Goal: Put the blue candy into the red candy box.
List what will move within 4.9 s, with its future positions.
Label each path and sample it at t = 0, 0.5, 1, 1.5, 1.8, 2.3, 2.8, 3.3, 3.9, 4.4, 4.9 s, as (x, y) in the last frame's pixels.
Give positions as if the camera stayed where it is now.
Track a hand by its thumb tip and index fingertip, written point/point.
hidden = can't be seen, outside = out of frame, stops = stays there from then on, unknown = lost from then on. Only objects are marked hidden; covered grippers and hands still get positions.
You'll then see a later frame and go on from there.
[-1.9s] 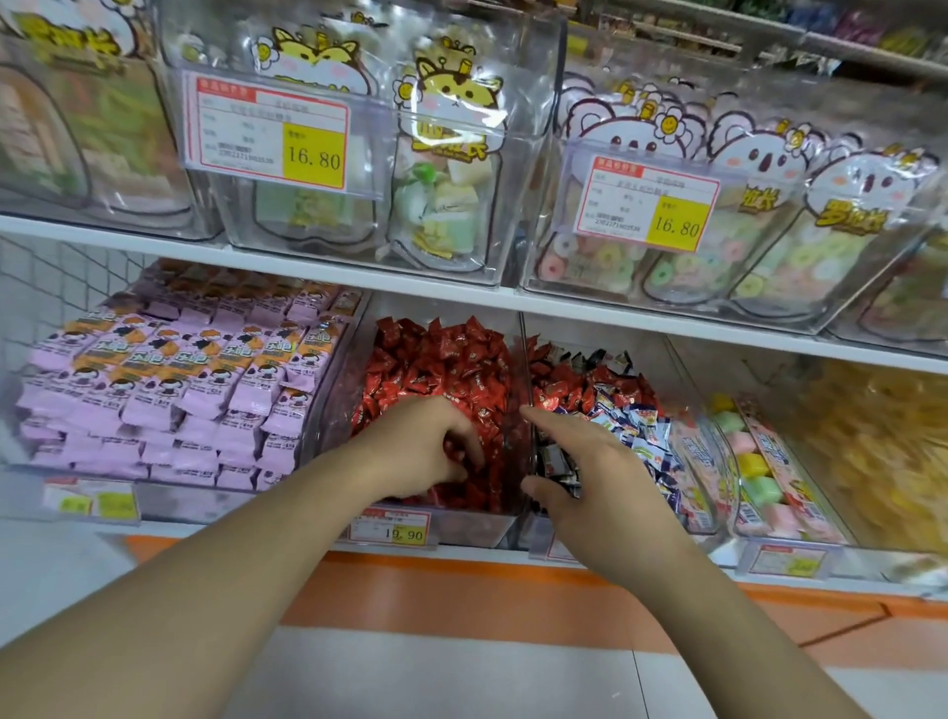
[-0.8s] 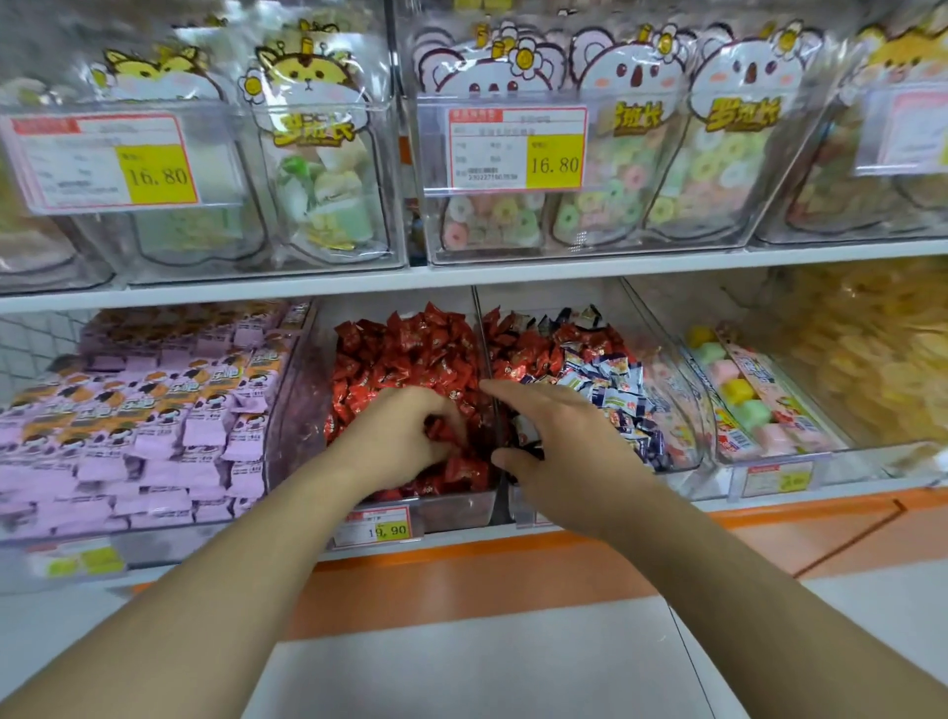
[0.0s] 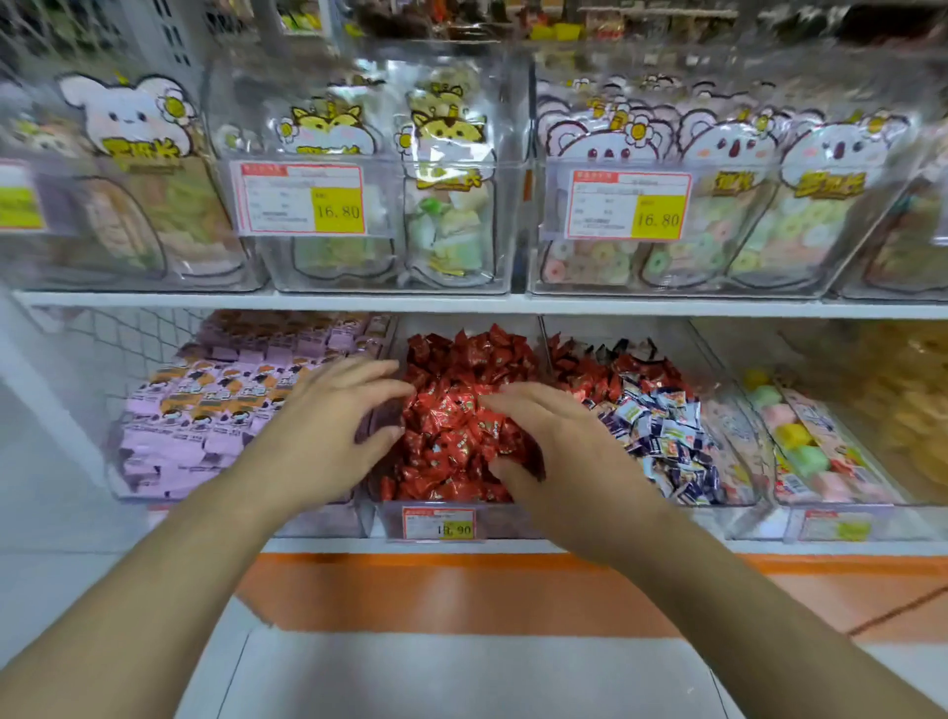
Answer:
blue and white wrapped candy: hidden hidden hidden hidden hidden (432, 438) (504, 403) hidden hidden hidden hidden
left hand: (400, 429)/(414, 386) (391, 437)/(402, 380) (392, 438)/(402, 385) (390, 441)/(399, 387) (391, 443)/(398, 393) (389, 442)/(398, 394) (393, 443)/(402, 402) (393, 442)/(400, 403) (388, 442)/(398, 408) stops
right hand: (495, 459)/(483, 392) (445, 470)/(426, 453) (450, 422)/(438, 399) (445, 442)/(435, 427) (431, 451)/(426, 446) (438, 417)/(432, 423) (518, 380)/(514, 378) (448, 445)/(432, 413) (463, 435)/(449, 422) (459, 503)/(425, 486) (449, 441)/(436, 427)

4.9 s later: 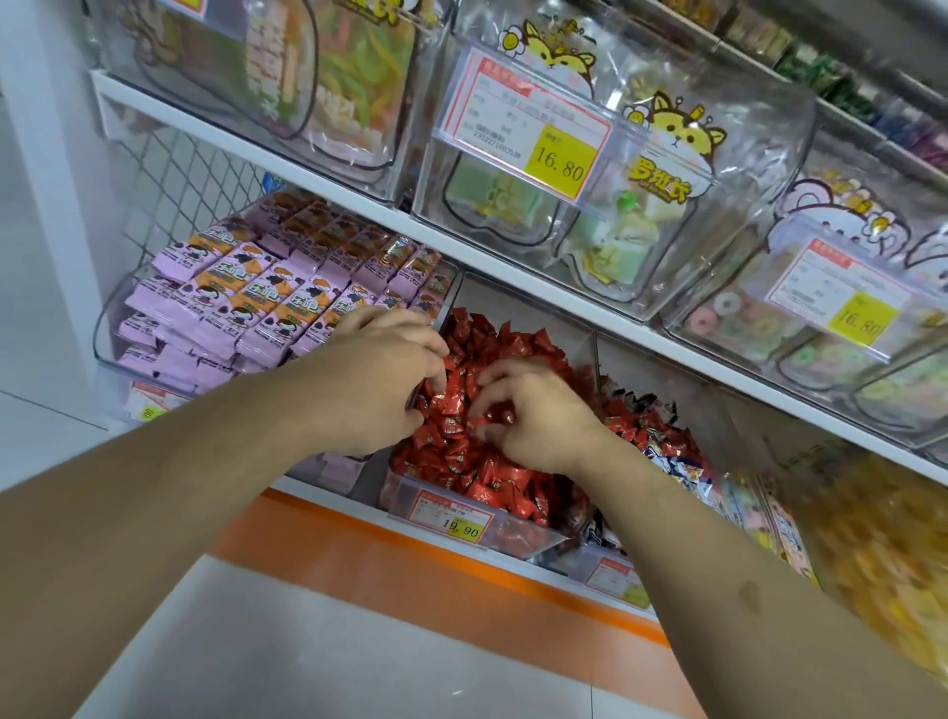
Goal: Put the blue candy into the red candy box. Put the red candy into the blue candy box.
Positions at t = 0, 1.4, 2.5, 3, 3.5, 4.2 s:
left hand: (430, 415)/(451, 390) (506, 483)/(531, 465) (525, 440)/(539, 422) (642, 497)/(652, 441) (633, 484)/(641, 405) (599, 453)/(613, 404)
right hand: (476, 433)/(467, 413) (580, 473)/(580, 428) (624, 484)/(625, 427) (663, 501)/(668, 447) (636, 426)/(641, 394) (670, 448)/(675, 421)

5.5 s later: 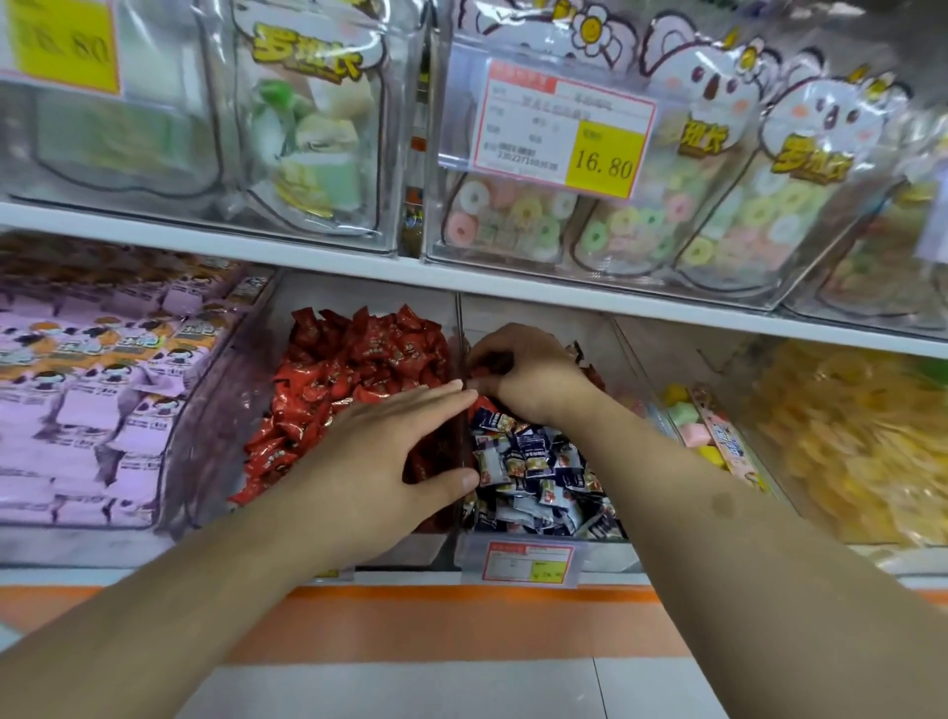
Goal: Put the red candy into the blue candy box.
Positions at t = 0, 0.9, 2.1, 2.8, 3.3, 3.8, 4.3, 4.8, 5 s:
red wrapped candy: hidden hidden hidden (482, 396) (518, 359) hidden hidden hidden hidden
left hand: (478, 468)/(481, 375) (436, 421)/(444, 352) (383, 398)/(393, 345) (441, 443)/(472, 385) (388, 422)/(409, 369) (398, 434)/(432, 372) (444, 472)/(480, 397) (387, 417)/(408, 358) (420, 448)/(456, 379)
right hand: (467, 381)/(463, 365) (496, 383)/(484, 349) (485, 381)/(451, 338) (471, 405)/(466, 377) (524, 363)/(527, 338) (524, 368)/(500, 349) (534, 407)/(518, 388) (503, 371)/(487, 348) (462, 433)/(454, 397)

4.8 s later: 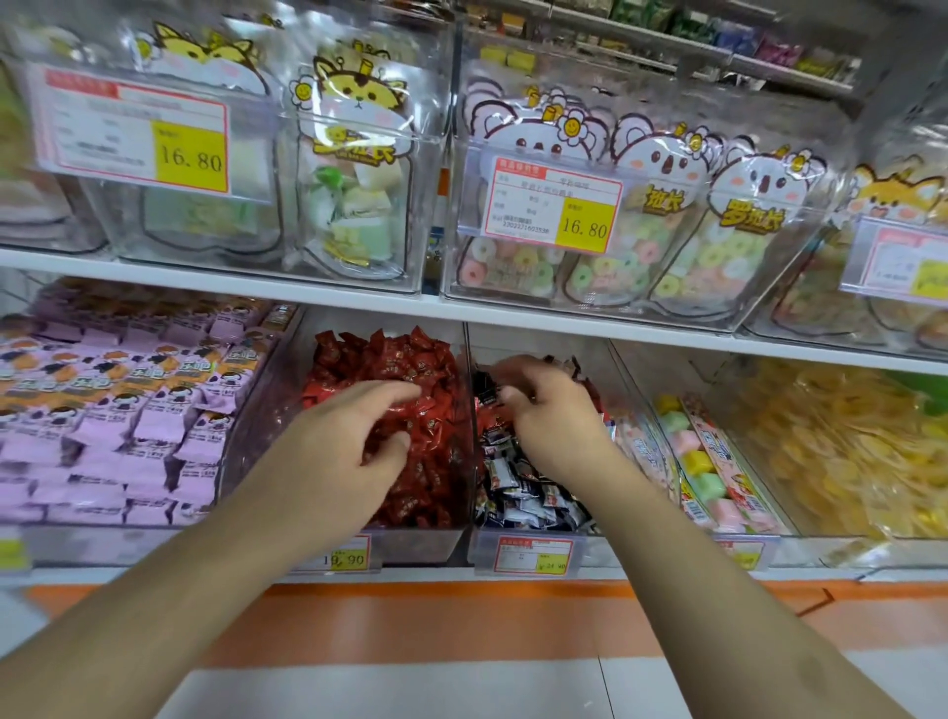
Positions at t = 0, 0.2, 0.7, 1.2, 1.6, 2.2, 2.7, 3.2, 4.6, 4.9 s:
red wrapped candy: hidden (491, 427) (523, 408) (434, 400) hidden hidden hidden hidden hidden hidden
red wrapped candy: hidden hidden hidden hidden hidden hidden hidden hidden (490, 409) (507, 381)
left hand: (410, 428)/(427, 377) (438, 454)/(468, 394) (445, 454)/(470, 405) (388, 411)/(405, 370) (467, 475)/(496, 413) (413, 436)/(435, 372) (463, 479)/(490, 420) (475, 445)/(470, 392) (470, 466)/(500, 414) (470, 465)/(498, 415)
right hand: (507, 386)/(493, 366) (472, 441)/(464, 410) (513, 404)/(506, 406) (472, 377)/(461, 360) (524, 457)/(512, 446) (516, 413)/(490, 391) (519, 470)/(496, 477) (499, 409)/(493, 418) (489, 420)/(475, 410) (517, 394)/(515, 375)

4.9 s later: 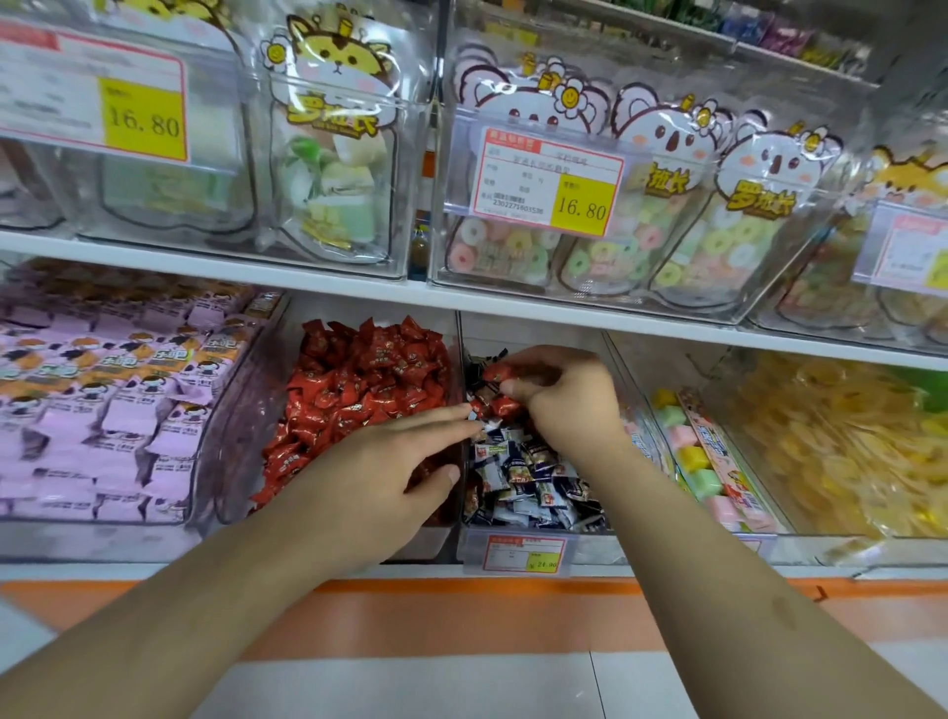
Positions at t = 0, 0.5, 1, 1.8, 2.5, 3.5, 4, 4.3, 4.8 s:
red wrapped candy: (501, 374) (452, 374) hidden hidden hidden hidden hidden hidden hidden
left hand: (459, 461)/(490, 409) (371, 406)/(391, 371) (459, 467)/(483, 400) (461, 466)/(488, 406) (385, 414)/(401, 363) (458, 466)/(485, 411) (395, 411)/(397, 384) (459, 468)/(492, 411) (451, 465)/(493, 426)
right hand: (511, 386)/(508, 368) (468, 396)/(465, 366) (554, 412)/(536, 382) (526, 405)/(516, 406) (484, 380)/(472, 373) (554, 395)/(547, 391) (515, 401)/(492, 393) (472, 462)/(462, 437) (502, 454)/(490, 429)

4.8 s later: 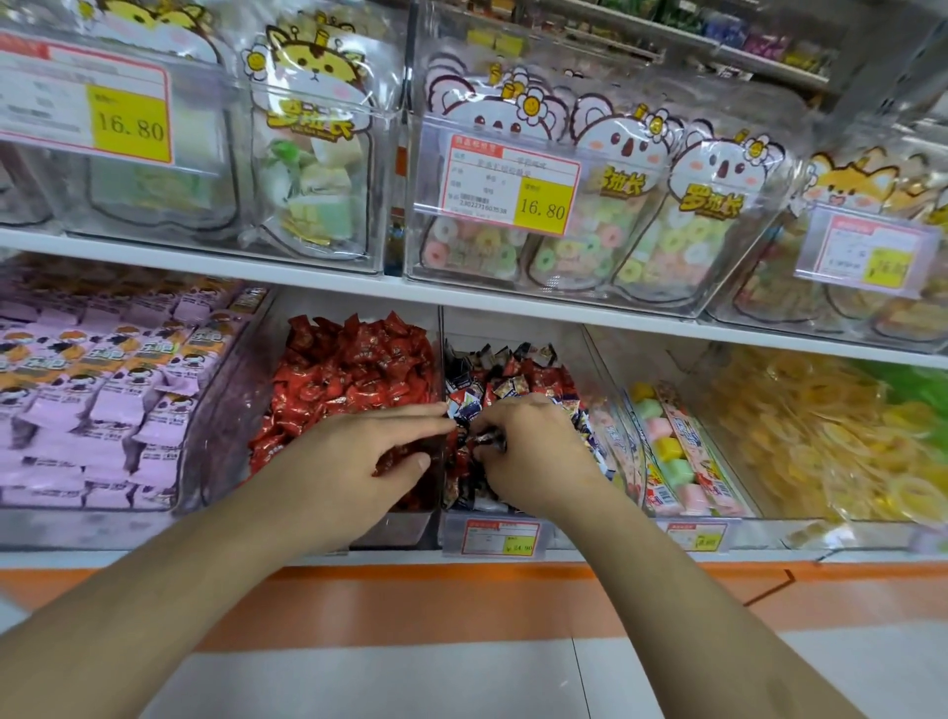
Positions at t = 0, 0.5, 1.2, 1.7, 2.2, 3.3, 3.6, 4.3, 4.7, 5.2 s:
left hand: (428, 452)/(469, 416) (436, 448)/(461, 406) (428, 440)/(442, 375) (440, 456)/(463, 398) (438, 457)/(462, 402) (422, 429)/(430, 369) (448, 457)/(466, 404) (443, 446)/(458, 411) (395, 419)/(398, 370) (429, 457)/(452, 390)
right hand: (481, 444)/(470, 420) (487, 404)/(485, 411) (465, 447)/(459, 439) (486, 459)/(461, 468) (470, 469)/(452, 470) (479, 449)/(457, 455) (459, 477)/(451, 471) (502, 415)/(487, 405) (491, 416)/(464, 405) (494, 454)/(473, 461)

